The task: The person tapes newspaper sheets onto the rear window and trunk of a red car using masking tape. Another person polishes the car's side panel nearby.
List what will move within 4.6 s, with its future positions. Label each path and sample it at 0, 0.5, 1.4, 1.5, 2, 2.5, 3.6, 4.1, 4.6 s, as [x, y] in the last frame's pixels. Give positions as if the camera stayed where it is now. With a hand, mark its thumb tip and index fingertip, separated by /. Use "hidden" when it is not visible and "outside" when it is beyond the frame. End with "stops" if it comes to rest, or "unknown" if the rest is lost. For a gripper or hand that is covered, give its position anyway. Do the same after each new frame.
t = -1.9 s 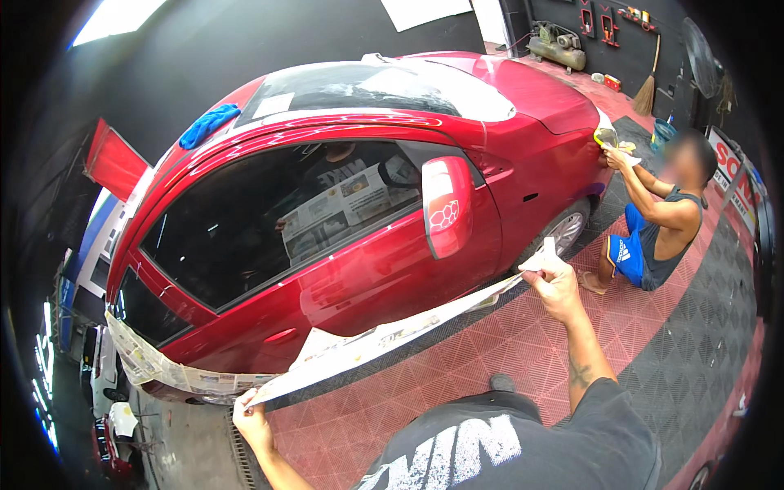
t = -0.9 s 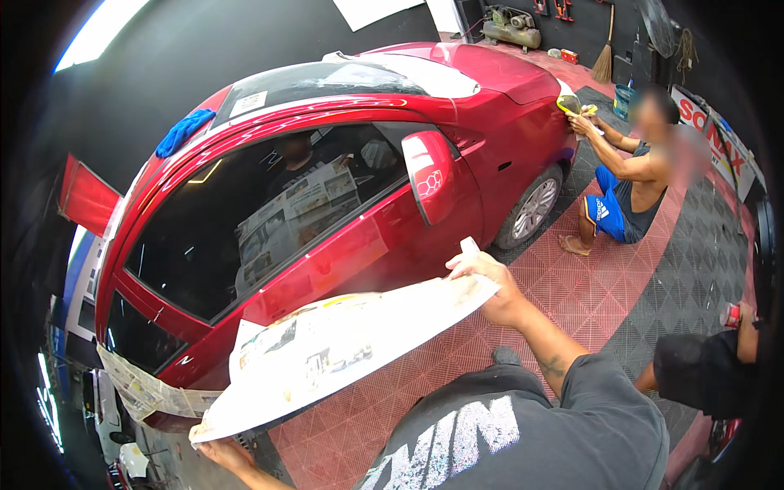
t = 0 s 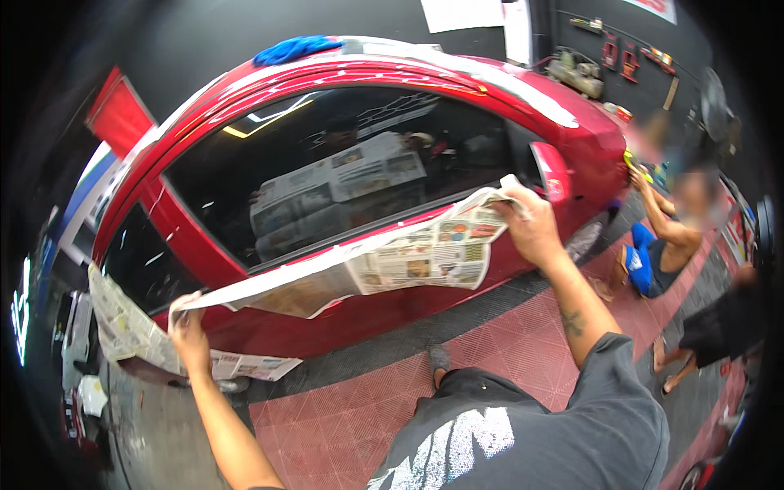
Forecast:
newspaper sheet: [355, 272] [318, 211] [312, 206] [313, 204] [326, 199] [320, 188] [321, 197] [323, 204] [344, 214]
masking tape roll: [511, 186] [464, 118] [467, 115] [469, 115] [475, 127] [472, 117] [484, 130] [465, 144] [476, 140]
left hand: [195, 303]/[194, 297] [198, 216]/[198, 215] [201, 188]/[203, 179] [202, 189]/[204, 179] [199, 192]/[200, 183] [193, 187]/[194, 187] [194, 198]/[205, 183] [281, 181]/[263, 157] [346, 203]/[332, 161]
right hand: [497, 205]/[499, 200] [448, 141]/[451, 133] [454, 134]/[450, 122] [456, 135]/[452, 121] [456, 139]/[449, 127] [456, 135]/[455, 123] [473, 145]/[457, 125] [406, 154]/[455, 126] [428, 147]/[461, 117]

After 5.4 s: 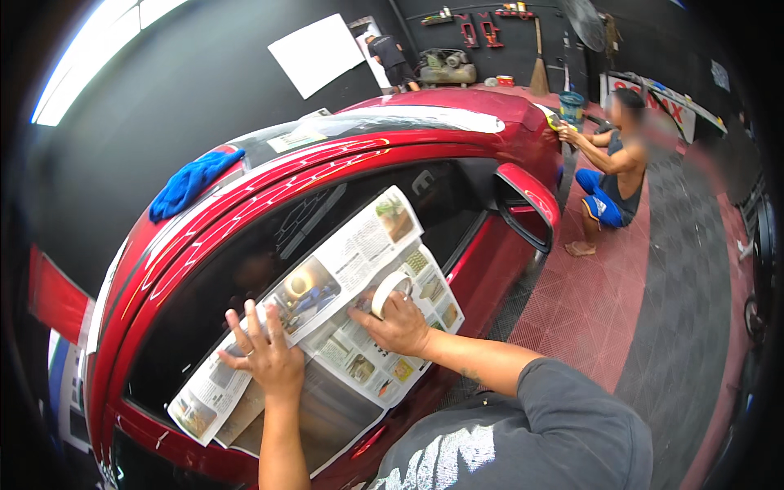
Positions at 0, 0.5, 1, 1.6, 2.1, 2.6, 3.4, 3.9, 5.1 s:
newspaper sheet: [321, 355] [318, 351] [317, 356] [315, 360] [315, 353] [313, 349] [318, 358] [320, 352] [333, 400]
masking tape roll: [392, 295] [380, 292] [384, 292] [360, 311] [379, 250] [431, 200] [389, 251] [420, 208] [469, 357]
left hand: [271, 334]/[269, 303] [307, 330]/[279, 299] [327, 331]/[280, 296] [323, 333]/[283, 297] [323, 335]/[281, 298] [304, 341]/[243, 317] [300, 319]/[258, 293] [298, 318]/[265, 292] [279, 410]/[285, 390]
right hand: [371, 322]/[356, 309] [361, 327]/[341, 302] [363, 327]/[342, 301] [310, 349]/[294, 309] [320, 284]/[316, 234] [378, 217]/[388, 173] [328, 282]/[328, 233] [360, 237]/[364, 193] [455, 391]/[447, 384]

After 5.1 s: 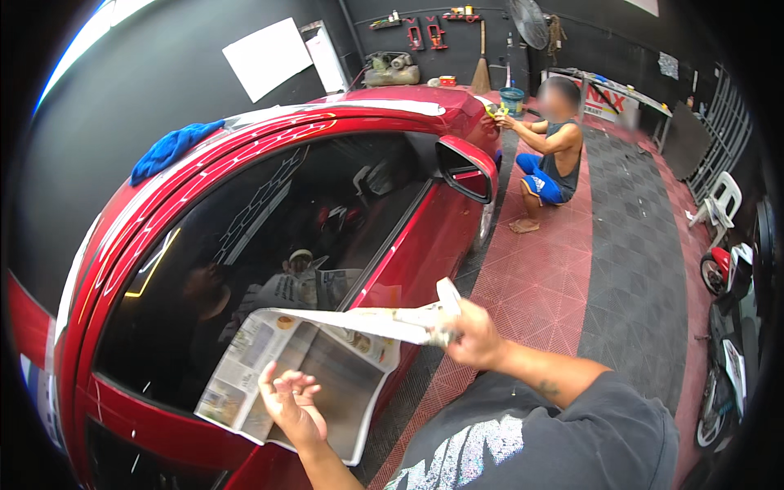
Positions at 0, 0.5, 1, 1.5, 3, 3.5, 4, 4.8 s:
newspaper sheet: [325, 361] [437, 362] [543, 320] [547, 306] [576, 191] [521, 182] [512, 176] [515, 170]
masking tape roll: [448, 296] [525, 298] [575, 298] [564, 252] [583, 207] [559, 170] [537, 161] [533, 158]
left hand: [272, 380]/[272, 363] [407, 363]/[370, 348] [546, 382]/[561, 350] [518, 383]/[511, 381] [567, 165]/[562, 158] [445, 102]/[440, 105] [441, 111]/[439, 114] [440, 115]/[436, 118]
right hand: [440, 333]/[433, 324] [511, 397]/[490, 369] [584, 342]/[578, 328] [568, 289]/[571, 281] [586, 225]/[583, 218] [561, 182]/[561, 177] [542, 170]/[540, 166] [542, 165]/[536, 162]

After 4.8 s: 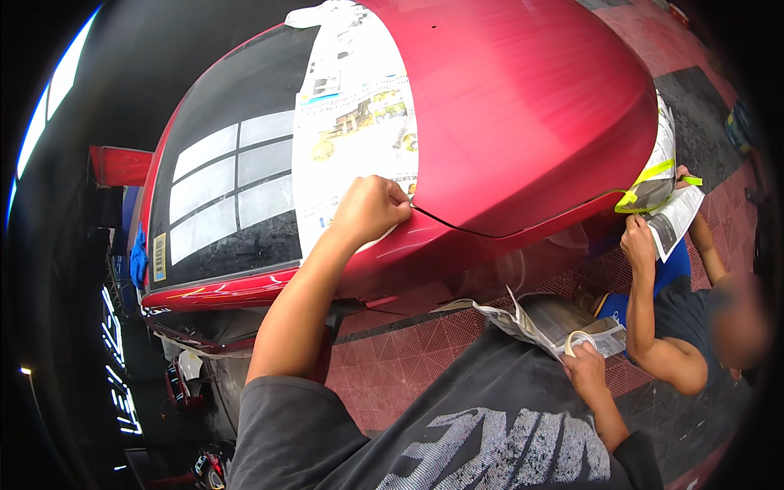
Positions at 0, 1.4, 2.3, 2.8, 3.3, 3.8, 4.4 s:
newspaper sheet: [533, 328] [518, 318] [521, 320] [520, 324] stops
masking tape roll: [581, 345] [575, 347] [574, 358] [574, 358] [573, 357] [577, 355] [576, 362]
left hand: [402, 207]/[402, 202] [404, 215]/[408, 191] [419, 218]/[416, 188] [406, 240]/[400, 194] [416, 237]/[400, 192] [422, 226]/[399, 177] [394, 196]/[388, 163]
right hand: [567, 369]/[564, 359] [554, 363]/[560, 359] [553, 372]/[558, 370] [551, 371]/[556, 369] [550, 371]/[556, 369] [552, 372]/[558, 371] [551, 379]/[555, 378]

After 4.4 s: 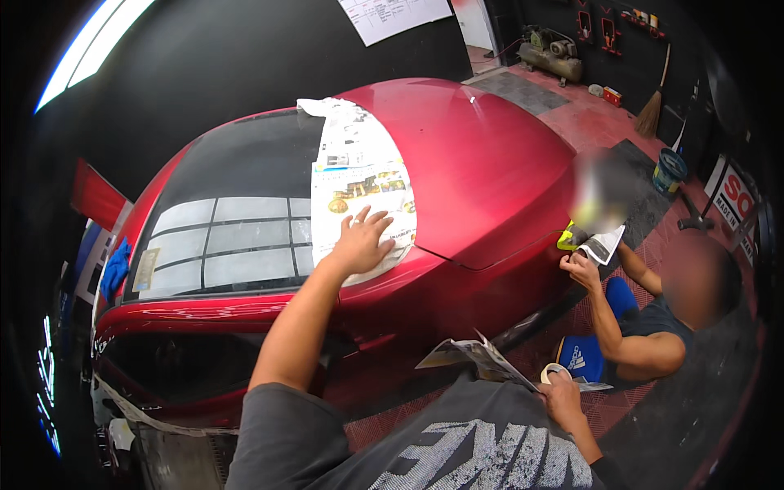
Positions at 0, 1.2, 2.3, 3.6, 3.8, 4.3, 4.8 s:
newspaper sheet: [496, 361] [519, 404] outside [230, 468] [196, 432] [207, 374] [185, 379]
masking tape roll: [555, 376] [552, 429] hidden [253, 443] [213, 388] [182, 343] [190, 348]
left hand: [394, 243]/[389, 221] [500, 318]/[522, 271] [322, 489]/[327, 481] [182, 450]/[180, 447] [149, 403]/[148, 401] [127, 361]/[116, 359] [165, 362]/[150, 353]
right hand: [537, 399]/[541, 395] [522, 444]/[529, 441] outside [255, 450]/[254, 450] [217, 395]/[218, 396] [187, 344]/[191, 344] [196, 351]/[198, 352]

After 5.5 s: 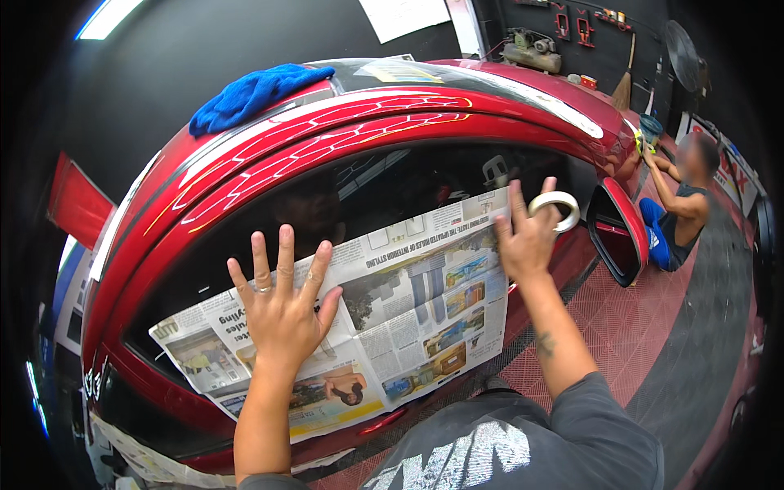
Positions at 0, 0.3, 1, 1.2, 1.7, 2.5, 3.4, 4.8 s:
newspaper sheet: [355, 331] [349, 331] [334, 350] stops
masking tape roll: [554, 212] [539, 195] [277, 233] [271, 238] [270, 259] [254, 260] [254, 283] [260, 284]
left hand: [337, 289]/[327, 245] [355, 283]/[342, 232] [211, 324]/[154, 312] [245, 304]/[214, 294] [237, 283]/[218, 228] [255, 281]/[217, 235] [247, 302]/[216, 262] [274, 322]/[231, 301]
right hand: [496, 215]/[512, 181] [537, 218]/[535, 185] [299, 272]/[281, 260] [288, 278]/[281, 264] [297, 277]/[291, 282] [289, 291]/[261, 262] [290, 300]/[264, 268] [298, 298]/[285, 303]

